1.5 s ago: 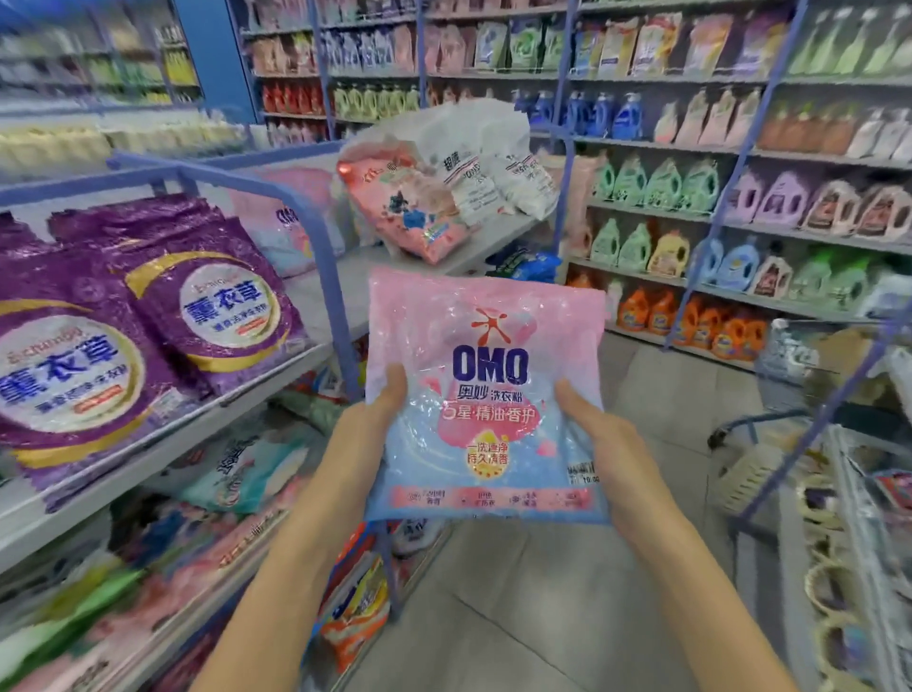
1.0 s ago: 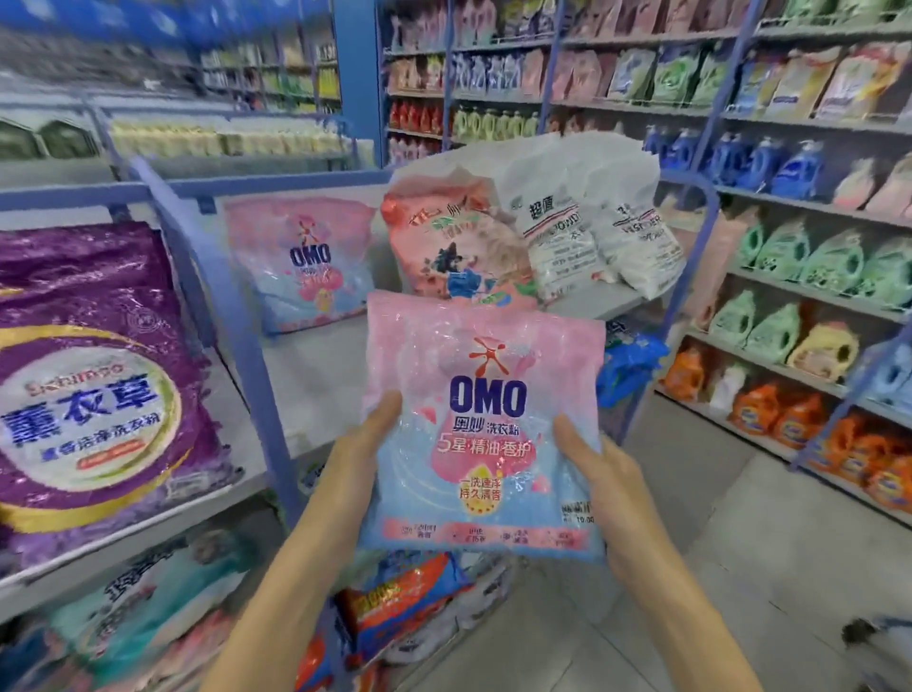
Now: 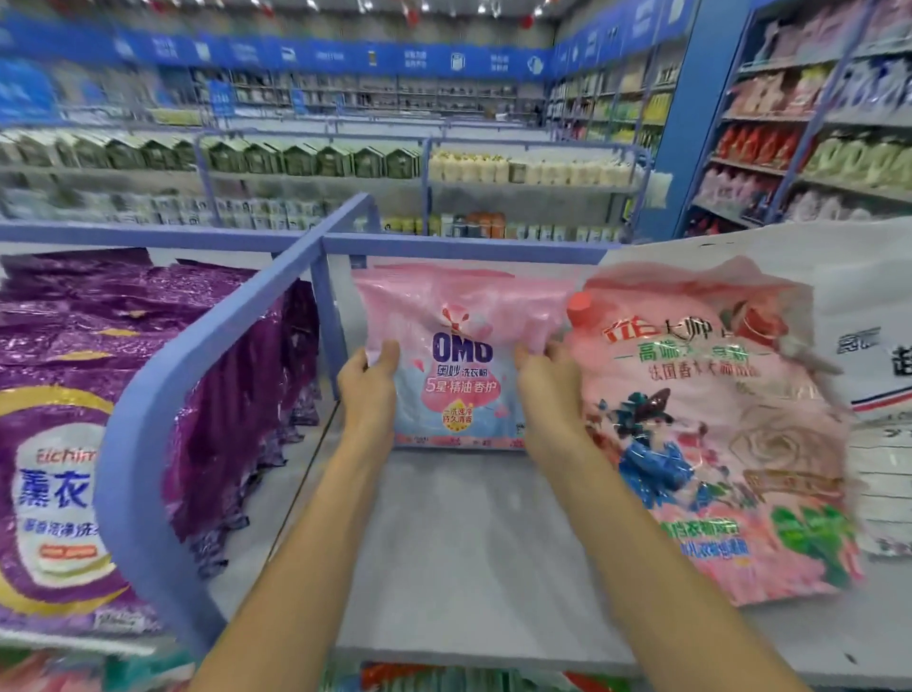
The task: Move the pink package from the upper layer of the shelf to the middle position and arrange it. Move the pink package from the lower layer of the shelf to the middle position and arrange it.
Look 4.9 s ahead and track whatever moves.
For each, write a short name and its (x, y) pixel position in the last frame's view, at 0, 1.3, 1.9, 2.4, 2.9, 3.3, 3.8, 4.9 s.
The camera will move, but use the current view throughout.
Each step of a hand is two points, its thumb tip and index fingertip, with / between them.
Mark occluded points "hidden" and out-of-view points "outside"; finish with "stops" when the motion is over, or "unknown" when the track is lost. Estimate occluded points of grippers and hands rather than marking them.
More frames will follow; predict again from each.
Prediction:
left hand: (398, 341)/(388, 369) (428, 435)/(403, 406) (419, 533)/(394, 479) outside unknown
right hand: (523, 351)/(515, 341) (480, 443)/(538, 406) (475, 513)/(498, 469) outside outside outside outside outside

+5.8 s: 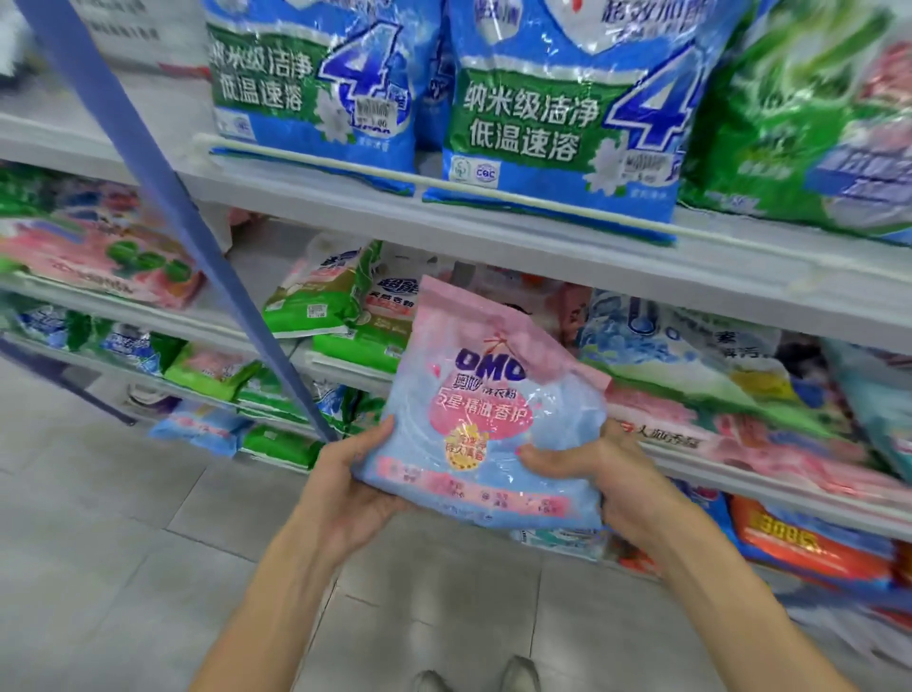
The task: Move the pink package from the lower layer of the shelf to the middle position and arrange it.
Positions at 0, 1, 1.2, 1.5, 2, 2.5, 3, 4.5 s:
pink and blue OMO detergent bag: (487, 411) hidden hidden hidden outside outside outside outside

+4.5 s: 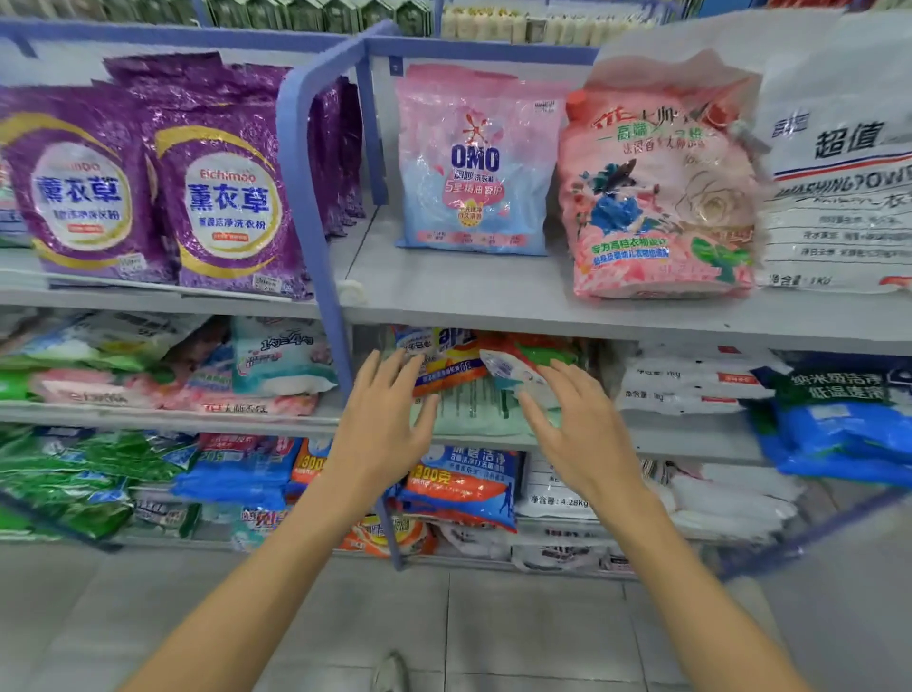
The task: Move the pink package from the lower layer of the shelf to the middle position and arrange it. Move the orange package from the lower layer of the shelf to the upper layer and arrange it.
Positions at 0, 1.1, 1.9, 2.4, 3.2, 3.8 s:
orange and green OMO detergent bag: (527, 361) (527, 361) (522, 389) (505, 426) (336, 546) outside
left hand: (433, 397)/(416, 354) (478, 382)/(455, 360) (478, 425)/(474, 390) (481, 461)/(488, 461) (265, 631)/(318, 570) outside
right hand: (528, 396)/(543, 364) (575, 364)/(586, 371) (552, 418)/(551, 403) (536, 462)/(520, 432) (410, 485)/(391, 488) outside

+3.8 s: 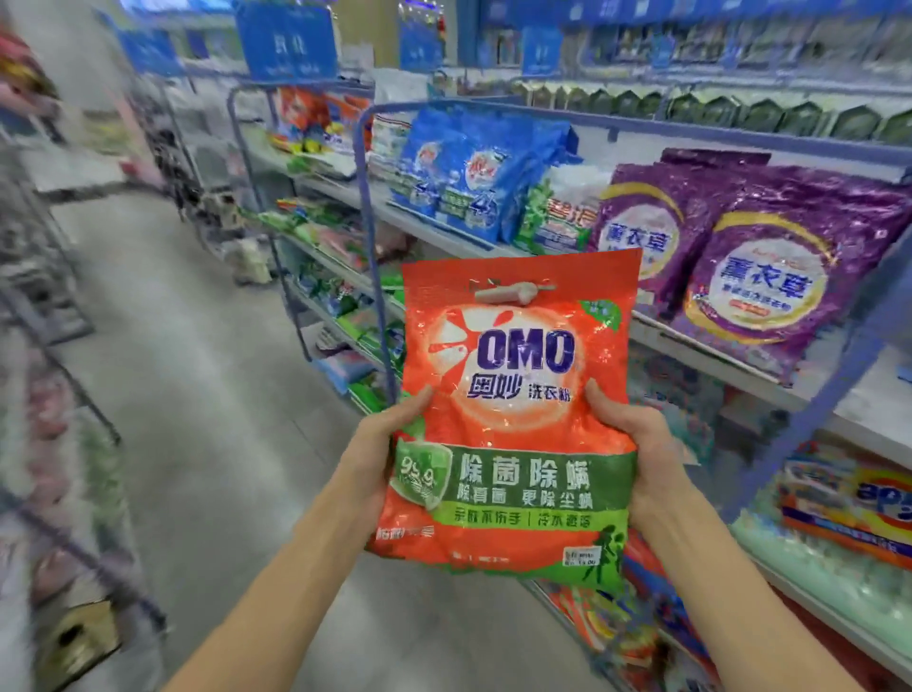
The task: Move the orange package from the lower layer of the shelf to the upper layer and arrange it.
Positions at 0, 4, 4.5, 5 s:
orange and green OMO detergent bag: (510, 414) hidden hidden (269, 185)

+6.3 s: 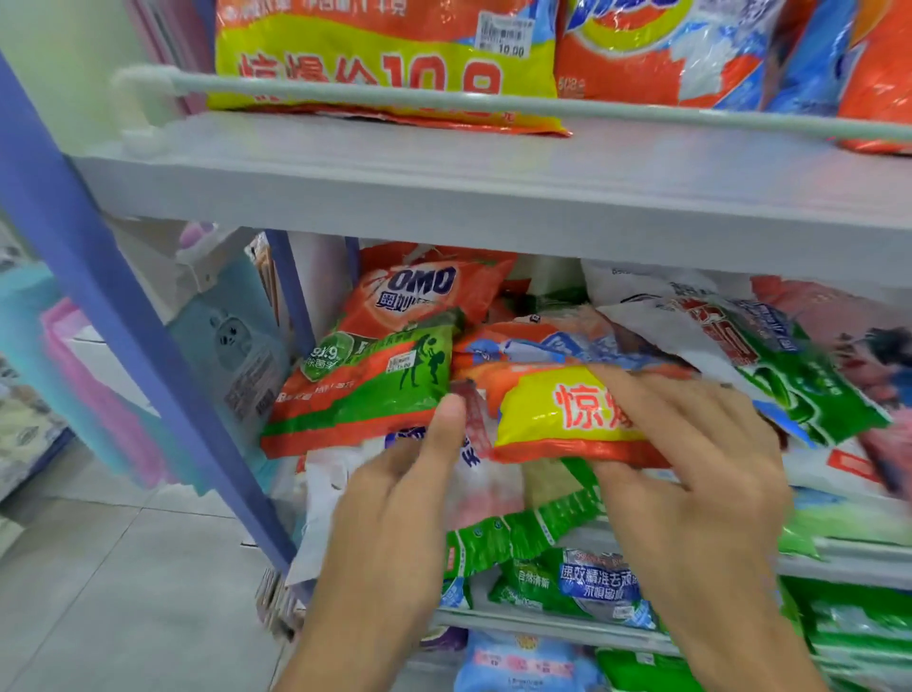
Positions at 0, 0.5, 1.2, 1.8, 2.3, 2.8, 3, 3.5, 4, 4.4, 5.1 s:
orange, blue and yellow OMO detergent bag: (563, 385) (560, 450) (573, 578) (652, 486) (597, 219) outside (427, 89) (414, 74) (414, 72) (411, 47) (375, 90)
left hand: (458, 386)/(501, 438) (538, 479)/(487, 462) outside/(531, 541) unknown
right hand: (611, 434)/(608, 364) (713, 470)/(702, 455) (898, 668)/(736, 568) unknown

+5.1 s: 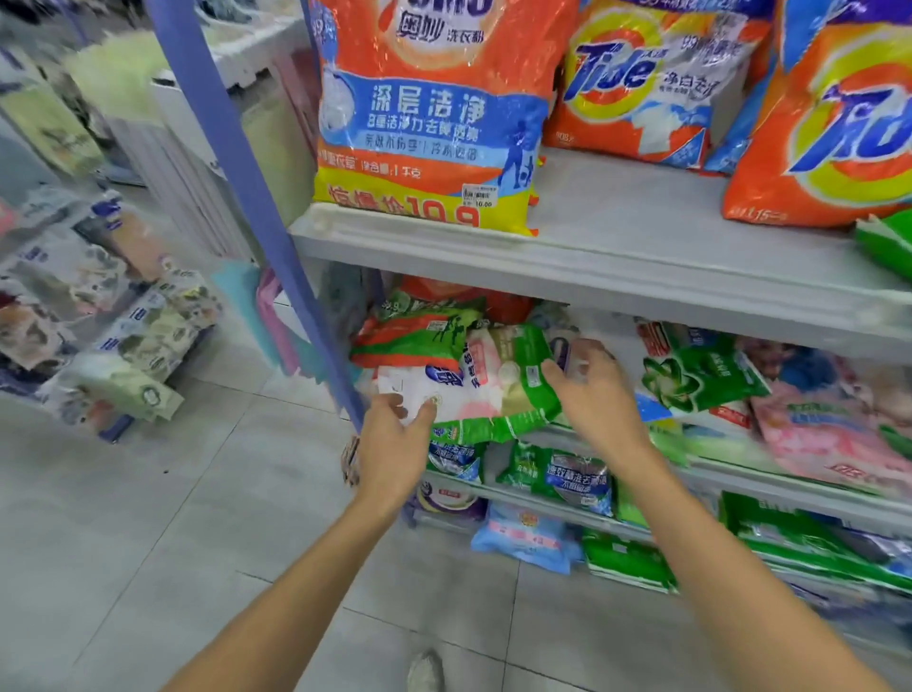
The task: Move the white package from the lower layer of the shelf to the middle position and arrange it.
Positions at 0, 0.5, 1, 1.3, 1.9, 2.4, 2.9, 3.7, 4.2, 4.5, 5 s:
white and green soap powder bag: (473, 385) (460, 387) (466, 409) (504, 497) outside hidden hidden outside outside outside outside
left hand: (434, 396)/(407, 401) (465, 392)/(470, 421) (445, 406)/(475, 417) (510, 509)/(516, 491) outside/(863, 666) unknown
right hand: (544, 362)/(559, 349) (495, 353)/(540, 355) (497, 419)/(520, 390) (528, 561)/(561, 495) outside unknown

